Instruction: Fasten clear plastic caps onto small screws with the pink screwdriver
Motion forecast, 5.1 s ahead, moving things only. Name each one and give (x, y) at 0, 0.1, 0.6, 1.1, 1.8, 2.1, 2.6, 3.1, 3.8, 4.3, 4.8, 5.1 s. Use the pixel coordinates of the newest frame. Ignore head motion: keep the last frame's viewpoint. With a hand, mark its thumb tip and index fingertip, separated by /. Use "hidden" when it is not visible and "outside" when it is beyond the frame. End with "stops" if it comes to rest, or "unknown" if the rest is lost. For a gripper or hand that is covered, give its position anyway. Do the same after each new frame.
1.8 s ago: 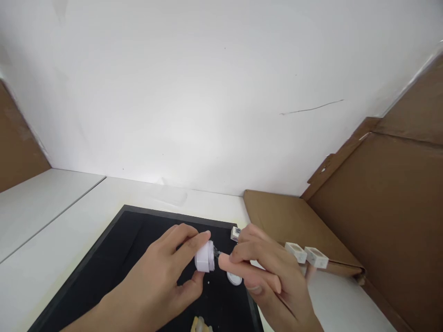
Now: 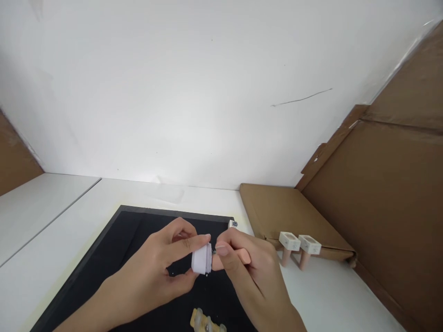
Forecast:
small white gel jar: (201, 259) (201, 259) (195, 254) (199, 254) (198, 253) (197, 253) (196, 253) (196, 252) (197, 244) stops
pink-handled brush tool: (232, 259) (232, 259) (256, 262) (253, 253) (249, 268) (245, 280) (262, 294) (247, 273) (252, 257) (236, 248) (233, 258) (233, 270)
left hand: (189, 260)/(218, 240) (188, 259)/(219, 242) (178, 255)/(209, 238) (196, 274)/(212, 237) (199, 280)/(207, 233) (199, 282)/(206, 233) (199, 284)/(205, 233) (198, 283)/(203, 231) (200, 275)/(206, 230) stops
right hand: (215, 235)/(224, 269) (212, 236)/(221, 268) (276, 228)/(243, 255) (270, 219)/(240, 247) (235, 244)/(234, 268) (229, 261)/(226, 280) (244, 274)/(237, 288) (232, 256)/(226, 266) (242, 249)/(231, 252) (222, 238)/(218, 246) (218, 249)/(214, 257) (219, 262)/(210, 267)

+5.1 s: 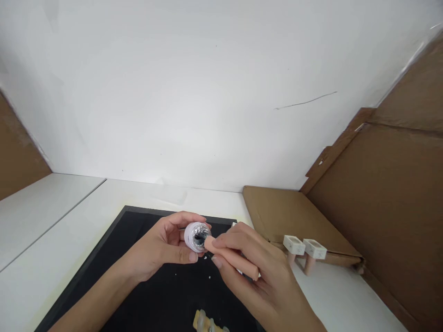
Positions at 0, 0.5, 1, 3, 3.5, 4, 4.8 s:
small white gel jar: (197, 237) (197, 238) (196, 232) (192, 269) stops
pink-handled brush tool: (230, 257) (232, 262) (269, 246) hidden hidden outside (262, 214)
clear plastic nail tip: hidden hidden hidden (194, 313) (190, 293) (219, 249) (202, 274)
small metal nail tip stand: hidden hidden hidden hidden hidden (221, 278) (207, 216)
wooden strip holding nail tips: (213, 327) (213, 327) (213, 327) outside (222, 330) (216, 307) (216, 307)
left hand: (202, 261)/(205, 224) (201, 263)/(205, 225) (200, 257)/(203, 223) outside (202, 322)/(203, 320) (229, 272)/(228, 276) (213, 224)/(208, 224)
right hand: (218, 251)/(209, 254) (230, 261)/(210, 272) (249, 244)/(242, 247) unknown

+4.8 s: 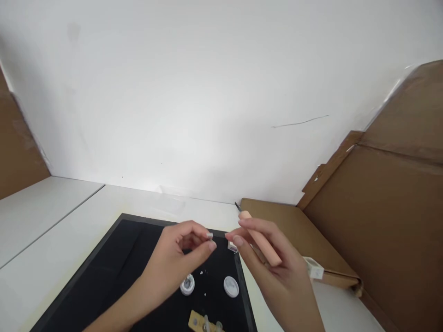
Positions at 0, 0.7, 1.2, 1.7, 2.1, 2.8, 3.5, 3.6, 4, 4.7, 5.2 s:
pink-handled brush tool: (260, 239) (187, 265) (158, 316) (163, 305) (267, 254) (263, 249) (273, 260) (285, 261) (262, 267) (264, 270) (265, 273)
clear plastic nail tip: (201, 293) (183, 320) (197, 301) (214, 280) (229, 259) (229, 258) (230, 247) (236, 250) (220, 256) stops
small metal nail tip stand: (209, 236) (165, 201) (151, 195) (157, 199) (204, 242) (217, 242) (211, 240) (216, 252) (217, 261) hidden hidden
left hand: (215, 244)/(210, 244) (171, 205)/(168, 206) (158, 199)/(152, 200) (163, 202)/(159, 203) (208, 245)/(203, 247) (228, 251)/(219, 248) (225, 247)/(215, 246) (227, 254)/(219, 251) (232, 263)/(225, 263) (229, 264)/(227, 262) (228, 260)/(232, 257)
right hand: (237, 238)/(237, 232) (189, 286)/(179, 282) (158, 331)/outside (172, 323)/(162, 326) (240, 262)/(252, 269) (237, 255)/(251, 255) (241, 255)/(251, 262) (247, 257)/(263, 264) (230, 263)/(241, 276) (233, 265)/(241, 279) (234, 268)/(242, 282)

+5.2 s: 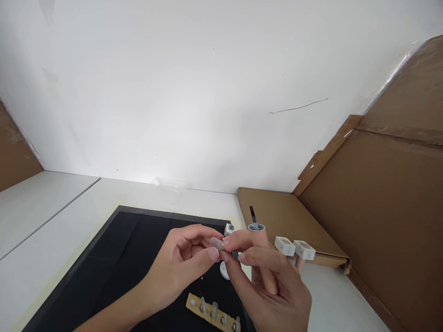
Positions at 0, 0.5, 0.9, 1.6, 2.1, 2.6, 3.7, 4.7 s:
pink-handled brush tool: (264, 259) (256, 258) (257, 256) (253, 255) (254, 256) (253, 256) (292, 265) (263, 257)
clear plastic nail tip: (217, 243) (212, 243) (209, 248) (211, 246) (212, 254) (212, 254) (219, 249) (232, 264)
left hand: (224, 247)/(228, 243) (222, 248)/(221, 244) (217, 248)/(215, 247) (221, 239)/(215, 248) (221, 244)/(214, 256) (221, 243)/(214, 256) (213, 245)/(230, 246) (218, 257)/(244, 263)
right hand: (231, 255)/(239, 270) (228, 256)/(231, 271) (222, 256)/(230, 262) (222, 251)/(228, 259) (221, 255)/(229, 264) (220, 256)/(229, 264) (254, 259)/(258, 247) (232, 257)/(234, 259)

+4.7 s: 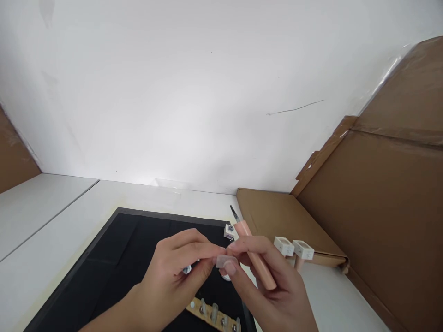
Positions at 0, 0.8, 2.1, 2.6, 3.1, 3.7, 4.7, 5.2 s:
pink-handled brush tool: (255, 255) (253, 249) (269, 262) (278, 278) (288, 278) (259, 291) (236, 267) (236, 268)
clear plastic nail tip: (226, 262) (224, 263) (219, 258) (218, 258) (216, 248) (215, 250) (210, 240) (210, 241)
left hand: (214, 255)/(237, 260) (215, 253)/(236, 257) (217, 259)/(225, 265) (218, 256)/(221, 262) (216, 248)/(210, 252) (213, 249)/(209, 253) (211, 240)/(207, 242) (209, 241)/(207, 242)
right hand: (226, 255)/(227, 256) (227, 254)/(234, 254) (269, 258)/(251, 249) (266, 271)/(257, 262) (284, 282)/(267, 268) (249, 269)/(239, 278) (230, 260)/(217, 261) (231, 259)/(218, 262)

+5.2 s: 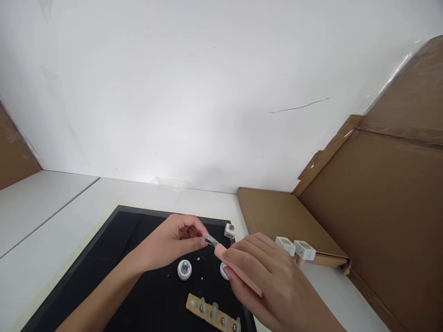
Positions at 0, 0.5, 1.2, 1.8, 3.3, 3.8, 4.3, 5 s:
pink-handled brush tool: (237, 269) (242, 271) (237, 268) (243, 272) (250, 268) (240, 266) (244, 269) (240, 268)
right hand: (232, 259)/(218, 262) (236, 259)/(222, 265) (233, 261)/(222, 268) (238, 258)/(227, 268) (243, 256)/(231, 260) (236, 257)/(224, 261) stops

